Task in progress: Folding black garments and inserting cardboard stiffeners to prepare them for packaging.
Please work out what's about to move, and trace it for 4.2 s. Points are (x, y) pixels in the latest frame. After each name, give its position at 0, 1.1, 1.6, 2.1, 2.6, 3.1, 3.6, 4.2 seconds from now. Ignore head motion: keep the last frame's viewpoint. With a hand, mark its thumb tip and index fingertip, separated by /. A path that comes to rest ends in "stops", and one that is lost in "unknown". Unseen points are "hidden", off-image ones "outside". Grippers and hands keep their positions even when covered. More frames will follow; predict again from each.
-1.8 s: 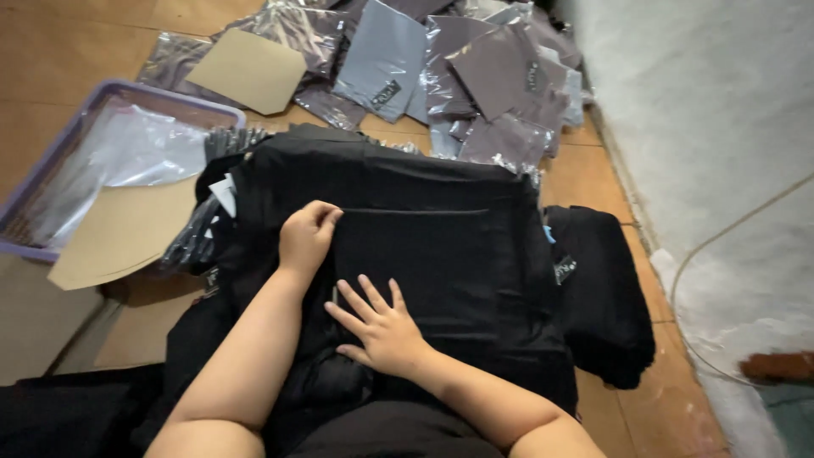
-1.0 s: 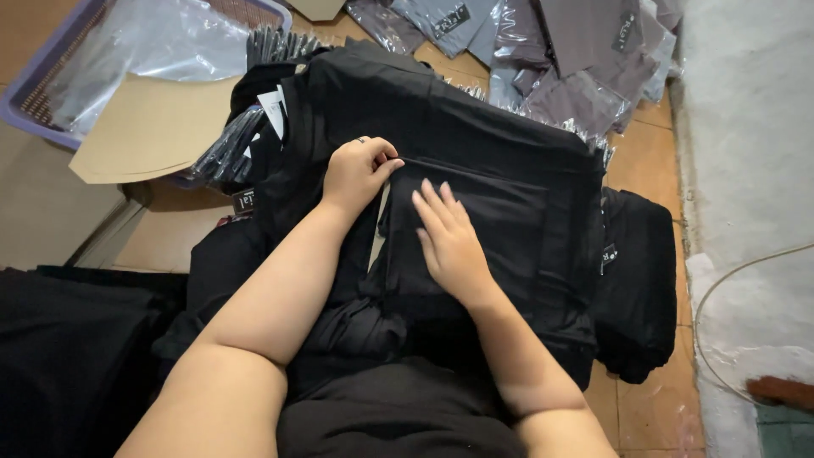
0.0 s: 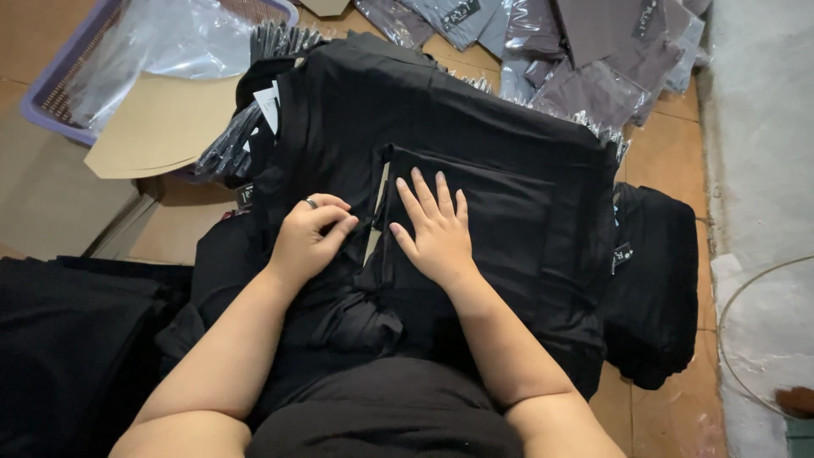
left hand: (351, 224)/(349, 228) (361, 221)/(360, 222) (368, 222)/(366, 222) (365, 233)/(356, 243) (365, 220)/(353, 182) (299, 196)/(303, 192) (300, 208)/(275, 168) (296, 197)/(278, 160)

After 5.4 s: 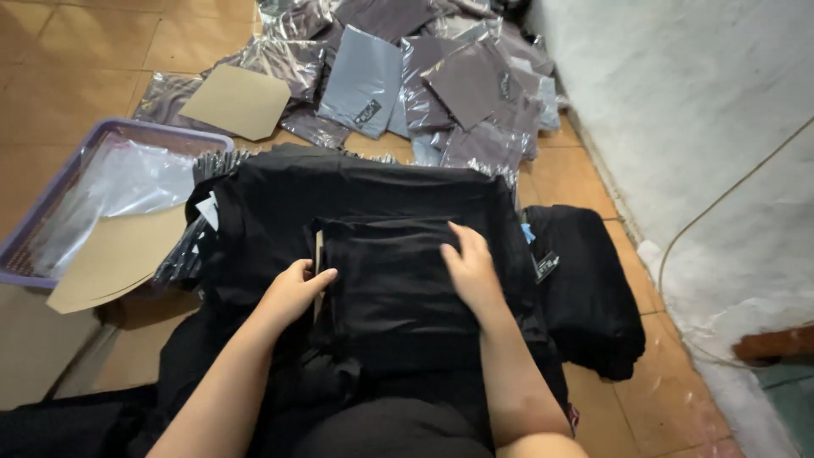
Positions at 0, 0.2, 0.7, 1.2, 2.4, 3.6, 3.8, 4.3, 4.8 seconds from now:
black garment: (392, 282) (387, 283) (294, 297) outside outside stops
tan cardboard stiffener: (120, 254) (120, 254) (120, 254) (120, 254) (132, 259) (108, 217) (144, 213) (359, 314) (335, 232)
left hand: (336, 273)/(313, 267) (348, 270)/(318, 260) (238, 301)/(220, 262) outside (156, 292)/(149, 263) (49, 282)/(50, 279) (106, 299)/(107, 286) (271, 314)/(279, 289) (218, 328)/(211, 339)
right hand: (443, 249)/(447, 226) (461, 254)/(466, 243) (474, 254)/(468, 241) (406, 301)/(390, 287) (426, 281)/(413, 273) (427, 279)/(413, 272) (432, 277)/(417, 269) (434, 303)/(434, 281) (410, 237)/(413, 215)

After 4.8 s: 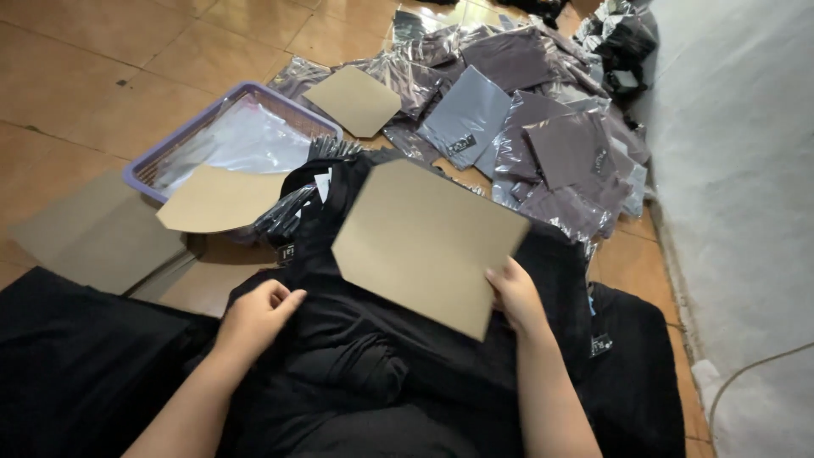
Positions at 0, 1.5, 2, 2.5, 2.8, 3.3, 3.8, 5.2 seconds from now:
black garment: (426, 341) (451, 329) (456, 329) (462, 316) (471, 312) (465, 313) (435, 289) (437, 338)
tan cardboard stiffener: (426, 246) (427, 241) (427, 241) (427, 241) (427, 241) (427, 241) (427, 241) (418, 270)
left hand: (301, 296)/(289, 304) (329, 354)/(312, 367) (275, 395)/(256, 397) (220, 330)/(240, 321) (248, 315)/(271, 303) (254, 388)/(226, 375) (384, 239)/(396, 202) (368, 347)/(379, 304)
right hand: (485, 272)/(492, 254) (397, 355)/(391, 316) (393, 345)/(392, 321) (369, 370)/(398, 338) (395, 325)/(399, 320) (567, 387)/(553, 354) (558, 330)/(563, 318) (572, 334)/(574, 319)

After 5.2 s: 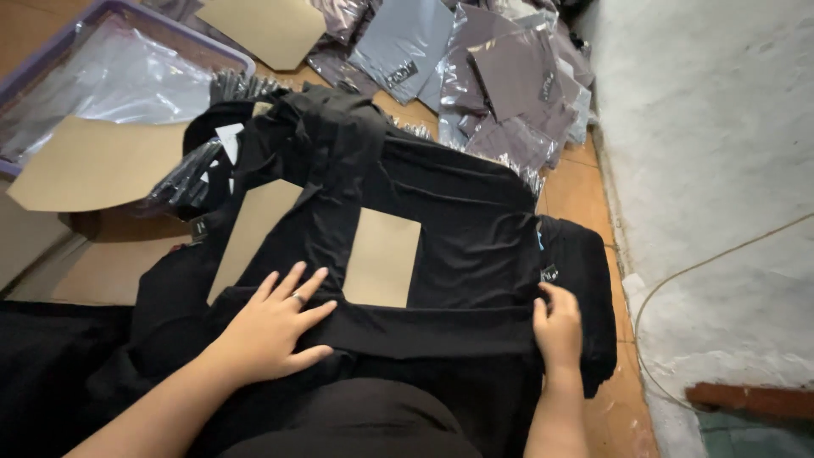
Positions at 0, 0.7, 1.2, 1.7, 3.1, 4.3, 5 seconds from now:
black garment: (401, 316) (391, 281) (378, 308) (386, 312) (402, 276) stops
tan cardboard stiffener: (375, 257) (356, 230) stops
left hand: (325, 348)/(333, 298) (308, 276)/(293, 219) (281, 268)/(291, 229) (269, 268)/(283, 252) (370, 295)/(382, 246) (372, 277)/(385, 222) (329, 148)/(315, 150)
right hand: (538, 304)/(540, 288) (337, 206)/(324, 200) (543, 84)/(536, 74) (564, 209)/(553, 196) (537, 277)/(535, 283) (466, 255)/(475, 229) (415, 243)/(407, 228)

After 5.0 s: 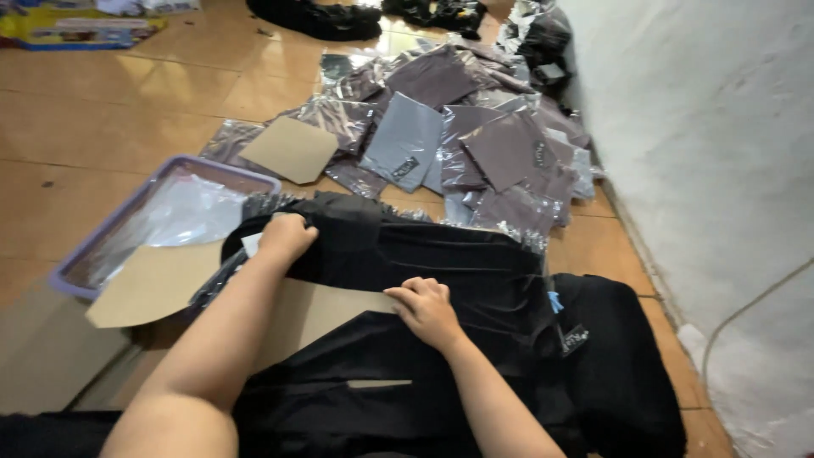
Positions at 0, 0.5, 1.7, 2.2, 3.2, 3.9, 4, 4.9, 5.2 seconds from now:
black garment: (394, 341) (389, 336) (380, 343) (371, 341) (357, 347) (365, 357) stops
left hand: (313, 229)/(302, 232) (318, 212)/(312, 216) (255, 349)/(253, 346) (255, 345)/(239, 353) (270, 348)/(264, 345) (242, 357)/(250, 343) (247, 353)/(253, 337) (251, 345)/(258, 324) (330, 356)/(344, 325)
right hand: (398, 308)/(389, 294) (392, 301)/(389, 275) (550, 343)/(547, 340) (505, 328)/(515, 307) (379, 221)/(363, 205) (563, 355)/(565, 346) (538, 344)/(542, 331) (538, 333)/(539, 339) (520, 334)/(525, 330)

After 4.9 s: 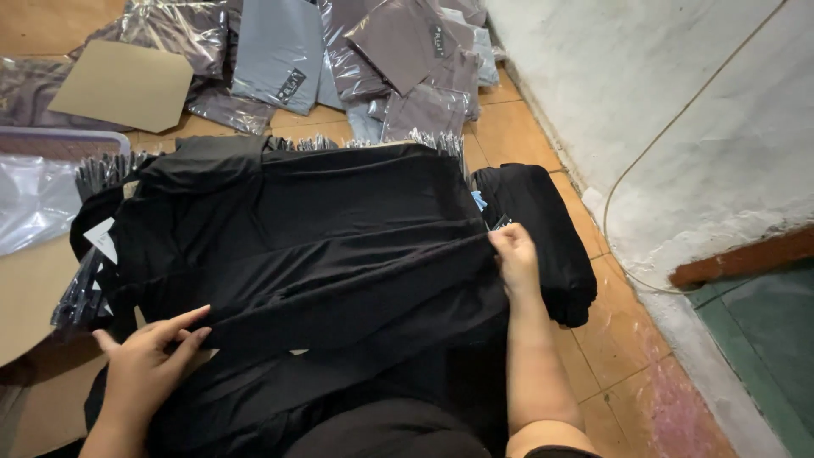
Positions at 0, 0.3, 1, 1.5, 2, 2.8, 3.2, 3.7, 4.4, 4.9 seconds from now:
black garment: (331, 312) (333, 311) (333, 307) (333, 307) (338, 306) (303, 317) (280, 329) (278, 327) (331, 267) (331, 258)
left hand: (205, 336)/(205, 313) (296, 322)/(300, 288) (352, 339)/(333, 274) (354, 336)/(334, 274) (355, 338)/(336, 274) (340, 306)/(332, 259) (215, 332)/(210, 298) (185, 340)/(180, 306) (250, 268)/(229, 229) (330, 251)/(307, 213)
right hand: (497, 236)/(500, 241) (480, 241)/(484, 236) (429, 268)/(423, 238) (464, 236)/(462, 212) (492, 227)/(489, 222) (408, 285)/(402, 242) (342, 299)/(329, 278) (358, 274)/(364, 245) (405, 227)/(415, 200) (344, 227)/(336, 199)

